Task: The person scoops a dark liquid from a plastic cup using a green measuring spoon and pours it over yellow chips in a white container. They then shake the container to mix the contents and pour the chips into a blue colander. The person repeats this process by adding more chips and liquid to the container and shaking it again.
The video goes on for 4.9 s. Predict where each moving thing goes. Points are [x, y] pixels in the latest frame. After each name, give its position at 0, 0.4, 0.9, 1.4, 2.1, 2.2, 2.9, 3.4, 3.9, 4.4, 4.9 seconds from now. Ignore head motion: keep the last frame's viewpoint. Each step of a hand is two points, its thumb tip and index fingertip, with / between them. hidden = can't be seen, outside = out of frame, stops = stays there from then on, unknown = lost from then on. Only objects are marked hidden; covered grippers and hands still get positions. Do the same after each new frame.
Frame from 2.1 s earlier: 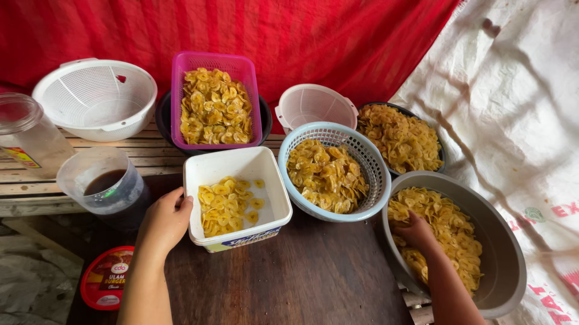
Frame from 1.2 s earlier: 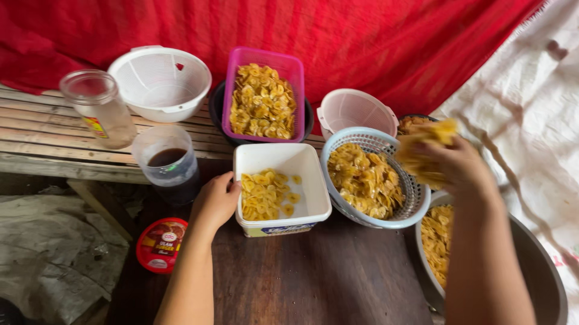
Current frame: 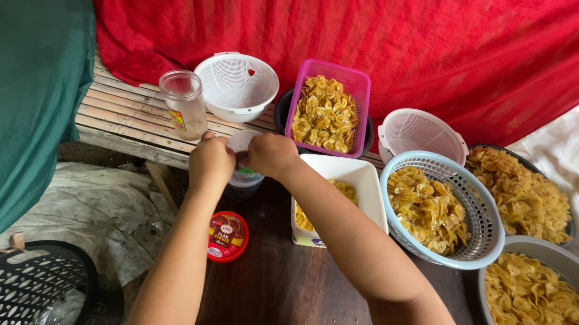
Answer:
green measuring spoon: [246, 169] [250, 163] [262, 169] [281, 167] [352, 175] [359, 182] [280, 167] [281, 174] [290, 165] [347, 174] [333, 154]
translucent plastic cup of dark liquid: [244, 164] [246, 163] [255, 169] [269, 174] [273, 176] stops
left hand: [226, 147]/[225, 143] [226, 150]/[226, 146] [237, 159]/[232, 166] [251, 162]/[244, 169] [256, 164]/[251, 172] [257, 164]/[251, 172] [259, 166]/[254, 174] [258, 165]/[252, 175] stops
right hand: [241, 165]/[256, 157] [268, 153]/[269, 154] [273, 160]/[271, 158] [315, 161]/[310, 162] [389, 174]/[381, 174] [386, 186]/[385, 180] [297, 164]/[296, 162] [299, 164]/[296, 164] [327, 160]/[330, 162] [381, 173]/[375, 171] [368, 159]/[363, 153]

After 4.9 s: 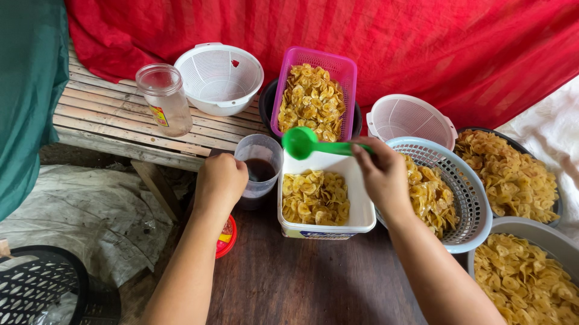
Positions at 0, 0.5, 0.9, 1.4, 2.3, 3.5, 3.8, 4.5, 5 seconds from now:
white square plastic tub: [326, 191] [326, 191] [326, 191] [326, 191] [326, 191] [319, 158] [311, 171] [319, 157] [317, 159]
green measuring spoon: [315, 145] [259, 170] [281, 153] [327, 175] [226, 162] [225, 154] stops
translucent plastic cup of dark liquid: [258, 170] [255, 170] [251, 173] [250, 172] [224, 167] [219, 156] stops
left hand: [237, 160]/[235, 168] [235, 160]/[231, 170] [229, 162]/[227, 171] [226, 161]/[224, 173] [201, 142]/[198, 152] [279, 170]/[275, 150] [273, 164]/[272, 152] [272, 169]/[270, 160] [270, 167]/[271, 158]
right hand: [351, 148]/[347, 142] [275, 159]/[274, 158] [323, 147]/[324, 152] [348, 190]/[346, 179] [320, 200]/[323, 181] [360, 189]/[372, 154] [357, 195]/[364, 159] stops

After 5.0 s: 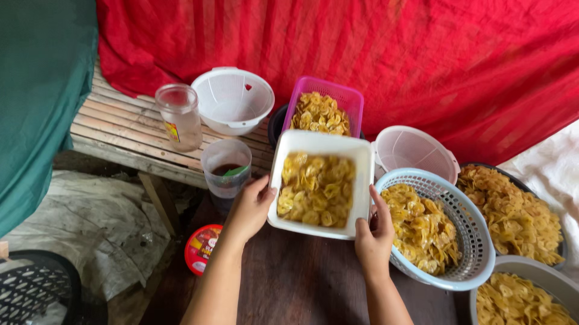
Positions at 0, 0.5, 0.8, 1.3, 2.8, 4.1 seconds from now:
white square plastic tub: [321, 184] [320, 190] [323, 185] [320, 186] [311, 204] [313, 200]
left hand: [275, 189]/[276, 180] [277, 193]/[279, 186] [276, 193]/[276, 185] [274, 191]/[276, 184] [270, 196]/[267, 196] [273, 197]/[275, 196]
right hand: [360, 220]/[370, 187] [362, 222]/[370, 188] [361, 222]/[372, 189] [360, 219]/[370, 186] [353, 224]/[359, 192] [356, 225]/[360, 195]

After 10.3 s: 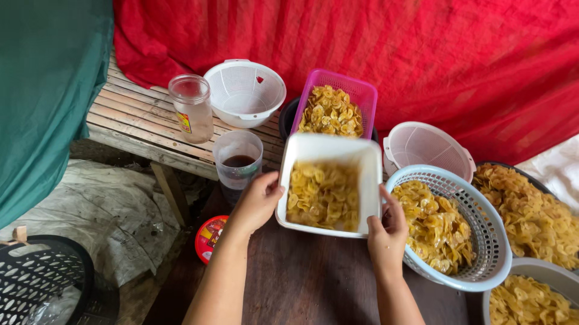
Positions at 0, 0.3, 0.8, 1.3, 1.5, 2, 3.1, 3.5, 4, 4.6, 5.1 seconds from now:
white square plastic tub: [329, 185] [329, 183] [326, 192] [323, 199] [329, 182] [334, 179] [333, 185] [325, 187] [331, 180] [321, 194] [328, 183]
right hand: [371, 216]/[381, 186] [370, 218]/[379, 187] [368, 219]/[377, 190] [366, 221]/[373, 192] [368, 222]/[376, 194] [372, 218]/[384, 190] [375, 218]/[384, 190] [366, 222]/[373, 194] [369, 220]/[379, 192] [365, 222]/[371, 195] [368, 222]/[376, 193]

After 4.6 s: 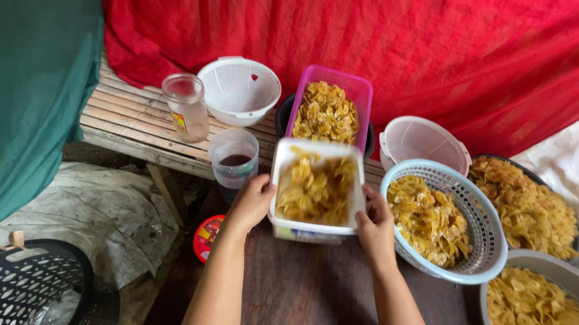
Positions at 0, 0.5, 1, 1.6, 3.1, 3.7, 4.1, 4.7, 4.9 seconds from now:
white square plastic tub: [318, 189] [324, 178] [329, 172] [327, 174] [321, 189] [324, 181] [319, 190] [321, 194] [321, 185]
left hand: [278, 184]/[277, 182] [279, 183]/[280, 177] [280, 180]/[282, 171] [280, 182]/[281, 178] [280, 185]/[277, 186] [280, 185]/[282, 182] [281, 183]/[282, 182] [281, 183]/[284, 182] [281, 183]/[284, 177]
right hand: [362, 216]/[367, 189] [365, 215]/[372, 187] [369, 210]/[380, 183] [366, 213]/[375, 184] [363, 212]/[370, 185] [365, 213]/[373, 185] [363, 216]/[368, 189] stops

